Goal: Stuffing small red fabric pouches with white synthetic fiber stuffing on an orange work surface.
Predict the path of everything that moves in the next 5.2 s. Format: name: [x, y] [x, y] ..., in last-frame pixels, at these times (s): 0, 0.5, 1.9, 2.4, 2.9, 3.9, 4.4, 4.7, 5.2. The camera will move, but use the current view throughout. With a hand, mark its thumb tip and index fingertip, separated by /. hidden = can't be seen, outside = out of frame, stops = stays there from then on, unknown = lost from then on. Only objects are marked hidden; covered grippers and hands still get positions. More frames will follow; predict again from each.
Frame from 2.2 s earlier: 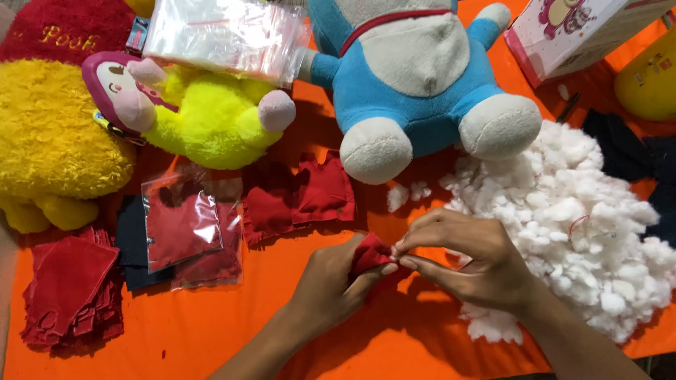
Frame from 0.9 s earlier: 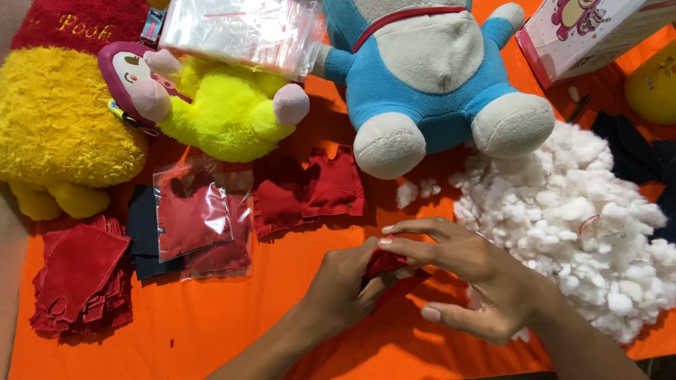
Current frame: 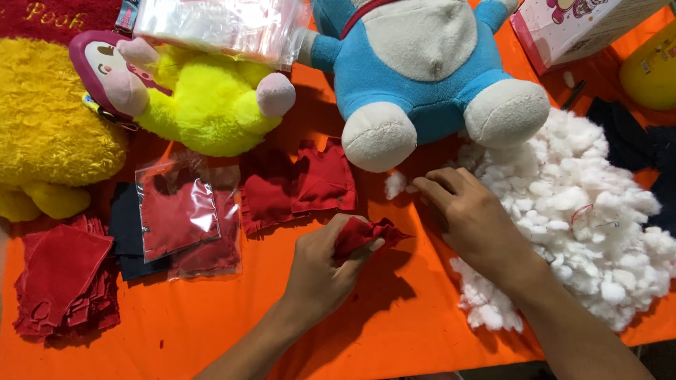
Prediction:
red fabric pouch: [365, 236] [363, 237] [363, 238] [369, 242] [375, 244] [380, 245] [374, 246] stops
small white stuffing tuft: [412, 188] [412, 189] [410, 206] [410, 194] [422, 191] [416, 225] [408, 234] [404, 237] hidden
left hand: [380, 242]/[367, 233] [377, 241]/[364, 231] [375, 241]/[364, 235] [374, 235]/[364, 243] [383, 238]/[369, 247] [395, 255]/[382, 242] [393, 252]/[381, 241] stops
right hand: [452, 215]/[415, 179] [425, 214]/[414, 186] [420, 211]/[411, 197] [428, 203]/[415, 189] [423, 212]/[415, 194] [437, 226]/[414, 225] [409, 246]/[404, 226] [405, 246]/[407, 225] [400, 261]/[397, 245]

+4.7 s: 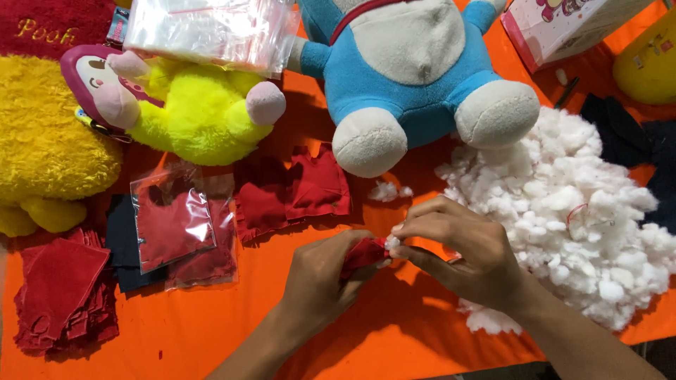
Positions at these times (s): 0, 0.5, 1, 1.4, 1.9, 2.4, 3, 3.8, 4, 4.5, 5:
red fabric pouch: [364, 254] [363, 255] [369, 268] [369, 266] [366, 261] [364, 264] [361, 268] [363, 272] [366, 272] [361, 265] [371, 253]
left hand: [385, 259]/[373, 246] [383, 261]/[369, 244] [392, 278]/[374, 256] [390, 280]/[370, 260] [388, 280]/[367, 256] [386, 281]/[373, 258] [382, 280]/[370, 261] [381, 282]/[375, 261] [388, 285]/[376, 266] [382, 284]/[358, 266] [385, 270]/[381, 243]
right hand: [396, 252]/[396, 231] [391, 268]/[388, 251] [395, 278]/[386, 271] [387, 282]/[387, 267] [388, 280]/[385, 259] [385, 286]/[378, 292] [380, 294]/[371, 294] [379, 298]/[363, 285] [377, 300]/[377, 301] [381, 285]/[378, 273] [395, 270]/[398, 254]

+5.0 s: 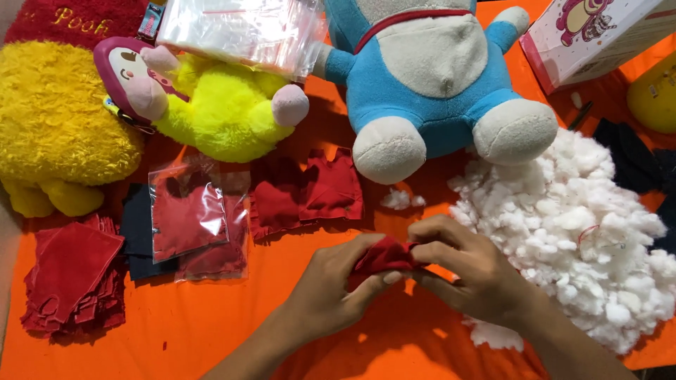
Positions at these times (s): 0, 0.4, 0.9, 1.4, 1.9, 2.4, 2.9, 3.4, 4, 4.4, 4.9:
red fabric pouch: [384, 258] [386, 256] [391, 234] [370, 240] [371, 248] [390, 269] [377, 250] [377, 255] [370, 257] stops
tiny white stuffing tuft: [417, 202] [417, 202] [417, 202] [417, 202] [412, 216] [411, 219] [410, 222] [400, 243] hidden hidden hidden
left hand: [398, 275]/[395, 249] [398, 275]/[395, 252] [388, 255]/[386, 233] [365, 247]/[369, 225] [366, 255]/[373, 220] [386, 270]/[394, 257] [395, 264]/[378, 233] [398, 273]/[389, 235] [384, 264]/[382, 249] [388, 262]/[377, 248] [385, 261]/[379, 243]
right hand: [407, 276]/[411, 261] [418, 266]/[415, 248] [408, 258]/[400, 231] [444, 223]/[431, 210] [414, 229]/[429, 219] [429, 221]/[421, 226] [415, 238]/[403, 228] [406, 259]/[402, 236] [396, 270]/[392, 255] [391, 269]/[392, 258] [390, 264]/[383, 238]

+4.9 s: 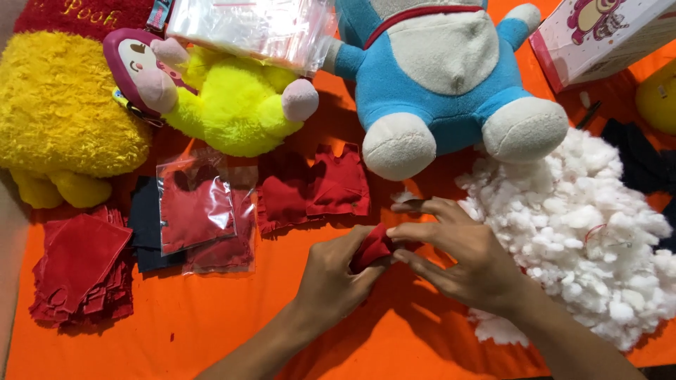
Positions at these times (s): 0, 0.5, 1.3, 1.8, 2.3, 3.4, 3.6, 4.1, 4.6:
red fabric pouch: [373, 248] [373, 238] [374, 238] [381, 247] [379, 248] [380, 246] [376, 246] [384, 250] [387, 245]
left hand: [391, 255]/[385, 237] [395, 252]/[378, 221] [390, 251]/[381, 225] [398, 260]/[395, 235] [401, 259]/[393, 245] [397, 253]/[398, 244] [393, 249]/[392, 249] [399, 254]/[403, 239] [391, 248]/[396, 243]
right hand: [397, 258]/[391, 232] [414, 245]/[400, 218] [406, 241]/[405, 230] [402, 275]/[401, 259] [408, 271]/[394, 251] [412, 259]/[412, 248] [409, 270]/[402, 243] [408, 269]/[413, 251] [410, 262]/[412, 236]

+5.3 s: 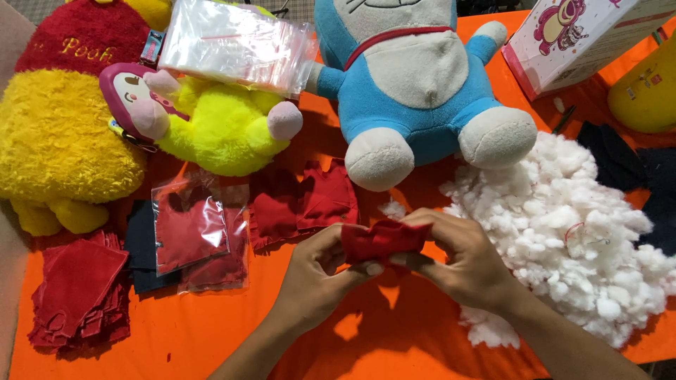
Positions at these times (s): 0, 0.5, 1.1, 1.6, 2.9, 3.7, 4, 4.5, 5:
red fabric pouch: [384, 243] [379, 238] [357, 247] [366, 254] [371, 260] [373, 262] [373, 260] [371, 250] [371, 253]
white stuffing tuft: [393, 209] [393, 209] [387, 218] [393, 220] [382, 220] [380, 219] [383, 214] [414, 214] [395, 234]
left hand: [381, 267]/[376, 239] [373, 251]/[374, 236] [364, 248]/[358, 228] [375, 252]/[367, 234] [380, 258]/[374, 245] [381, 261]/[369, 257] [379, 256]/[375, 242] [374, 251]/[365, 248] [382, 260]/[375, 245]
right hand: [393, 263]/[395, 236] [385, 261]/[386, 238] [396, 228]/[405, 219] [412, 237]/[409, 229] [414, 240]/[377, 216] [413, 247]/[410, 237] [423, 228]/[412, 212] [417, 224]/[426, 191] [396, 248]/[405, 228]

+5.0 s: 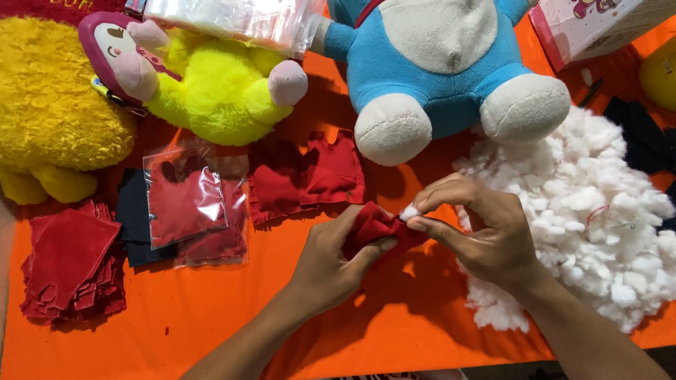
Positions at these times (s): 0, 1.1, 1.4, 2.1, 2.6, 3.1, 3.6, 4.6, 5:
red fabric pouch: [380, 232] [384, 253] [376, 243] [374, 237] [358, 224] [364, 229] [373, 238] [377, 243] [379, 242]
wispy white stuffing tuft: hidden hidden [429, 271] [429, 271] [435, 223] [429, 206] [400, 203] stops
left hand: [392, 241]/[385, 224] [400, 268]/[396, 237] [400, 258]/[380, 240] [394, 251]/[381, 221] [362, 218]/[358, 215] [372, 224]/[364, 223] [383, 236]/[372, 233] [388, 240]/[382, 226] [390, 240]/[381, 232]
right hand: [409, 229]/[421, 207] [421, 260]/[400, 257] [408, 254]/[405, 244] [416, 251]/[402, 235] [440, 186]/[437, 164] [445, 208]/[424, 182] [402, 221]/[411, 207] [431, 223]/[394, 199] [446, 219]/[385, 195]

